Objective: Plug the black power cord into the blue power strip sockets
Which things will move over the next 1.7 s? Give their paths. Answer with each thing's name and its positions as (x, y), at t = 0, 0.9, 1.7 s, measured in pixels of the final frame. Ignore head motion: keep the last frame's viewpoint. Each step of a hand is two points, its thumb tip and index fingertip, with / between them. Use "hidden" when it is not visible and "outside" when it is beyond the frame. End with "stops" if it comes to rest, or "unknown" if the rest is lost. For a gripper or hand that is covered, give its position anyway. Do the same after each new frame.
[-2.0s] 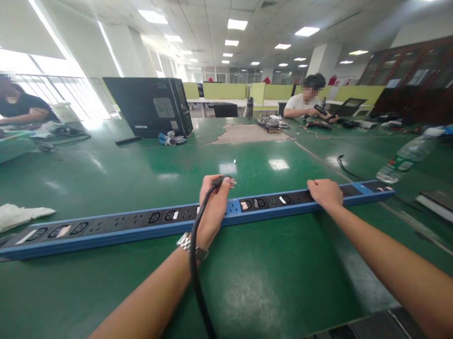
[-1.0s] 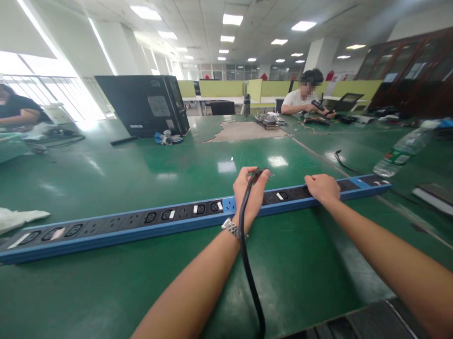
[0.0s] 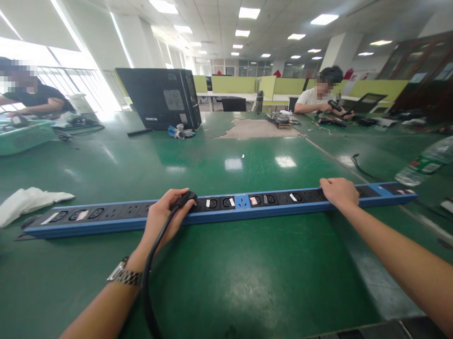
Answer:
black power cord with plug: (186, 199) (236, 198) (281, 192)
left hand: (195, 202)/(188, 192) (242, 199)/(237, 192) (287, 195)/(283, 188)

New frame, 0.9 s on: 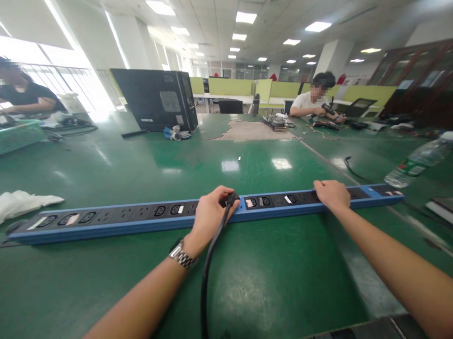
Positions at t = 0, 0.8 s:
black power cord with plug: (231, 200) (275, 194)
left hand: (236, 201)/(232, 194) (281, 196)/(277, 190)

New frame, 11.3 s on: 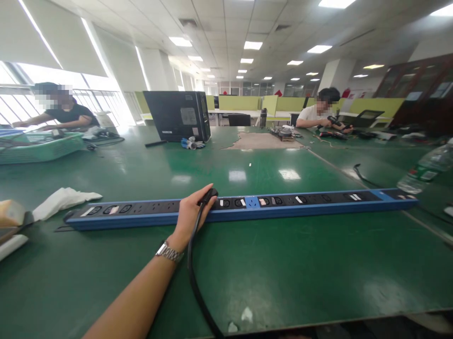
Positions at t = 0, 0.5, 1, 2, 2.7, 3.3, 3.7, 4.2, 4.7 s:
black power cord with plug: (209, 196) (208, 199) (208, 201) (269, 196) (281, 184) (207, 203) (224, 196) (250, 200) (289, 194)
left hand: (215, 197)/(213, 185) (215, 200)/(216, 190) (213, 202)/(213, 191) (275, 198)/(272, 188) (288, 182)/(284, 176) (215, 204)/(213, 194) (232, 196)/(229, 187) (255, 203)/(253, 193) (296, 196)/(291, 191)

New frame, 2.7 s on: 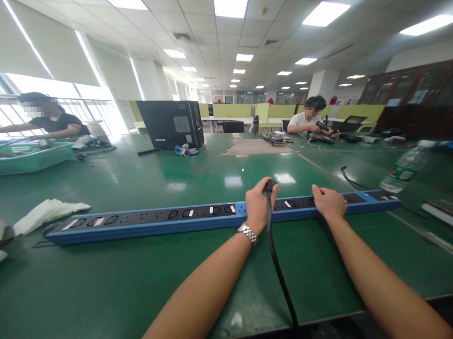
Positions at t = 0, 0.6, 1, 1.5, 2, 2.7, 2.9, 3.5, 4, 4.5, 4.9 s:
black power cord with plug: (269, 187) (198, 209) (214, 201) (240, 204) (278, 198) (274, 189) (210, 194) (199, 199) (241, 205) (281, 197) (284, 201)
left hand: (275, 185)/(272, 180) (205, 210)/(204, 200) (222, 202)/(219, 193) (245, 207)/(243, 198) (284, 199)/(280, 195) (279, 191)/(274, 183) (221, 194)/(216, 186) (210, 200)/(207, 192) (246, 207)/(244, 197) (286, 200)/(281, 196) (285, 204)/(284, 197)

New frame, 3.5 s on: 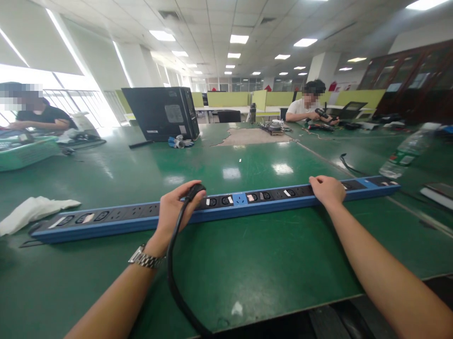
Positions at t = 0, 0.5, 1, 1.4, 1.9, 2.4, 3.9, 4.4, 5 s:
black power cord with plug: (195, 191) (239, 196) (280, 187) (283, 191) (212, 176) (194, 201) (276, 188) (273, 188) (277, 189)
left hand: (206, 192)/(203, 184) (244, 198)/(242, 188) (285, 190)/(280, 186) (284, 194)/(283, 187) (223, 176)/(219, 168) (203, 205)/(201, 194) (284, 189)/(278, 183) (281, 189)/(274, 182) (284, 191)/(278, 183)

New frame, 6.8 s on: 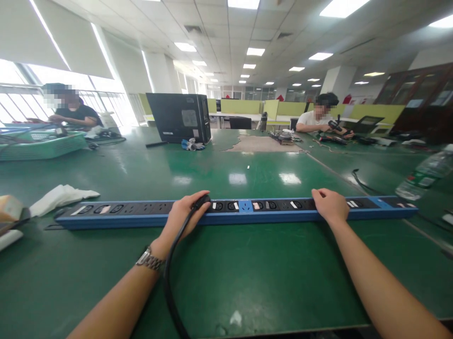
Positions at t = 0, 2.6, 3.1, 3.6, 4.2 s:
black power cord with plug: (201, 202) (196, 195) (202, 207) (239, 200) (245, 203)
left hand: (207, 203)/(207, 193) (208, 194)/(204, 188) (208, 208)/(209, 198) (246, 199)/(244, 191) (252, 205)/(249, 195)

